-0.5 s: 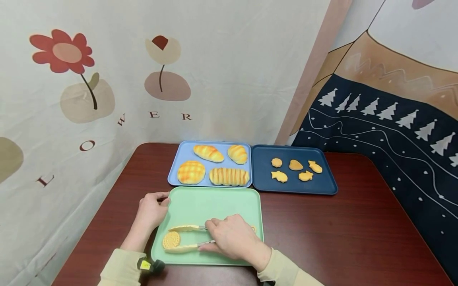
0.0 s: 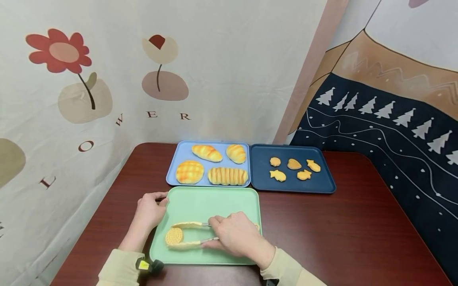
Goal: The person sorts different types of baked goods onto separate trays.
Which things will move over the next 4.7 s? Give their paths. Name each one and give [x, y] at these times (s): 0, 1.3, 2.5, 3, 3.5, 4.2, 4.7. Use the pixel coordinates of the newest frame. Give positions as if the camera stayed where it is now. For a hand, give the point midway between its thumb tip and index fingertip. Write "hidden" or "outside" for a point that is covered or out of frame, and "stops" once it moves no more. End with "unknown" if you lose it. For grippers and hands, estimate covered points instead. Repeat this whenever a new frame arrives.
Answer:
round yellow biscuit: [174, 236] [199, 204] [212, 191] [220, 184] [229, 178] [241, 173] [248, 168]
yellow-tipped metal tongs: [205, 234] [229, 207] [241, 197] [249, 192] [257, 187] [266, 183] [271, 178]
right hand: [202, 239] [225, 212] [239, 204] [246, 200] [253, 195] [261, 186] [267, 181]

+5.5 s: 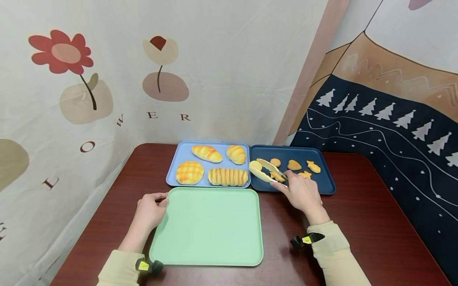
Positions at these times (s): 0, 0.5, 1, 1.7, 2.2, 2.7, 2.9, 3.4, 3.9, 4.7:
yellow-tipped metal tongs: [277, 177] [278, 176] [279, 176] [279, 176] [281, 179] [284, 184] [285, 186] [290, 197] [299, 210] [303, 224]
right hand: [272, 180] [274, 178] [274, 178] [276, 177] [278, 180] [281, 185] [282, 187] [287, 196] [297, 212] [302, 227]

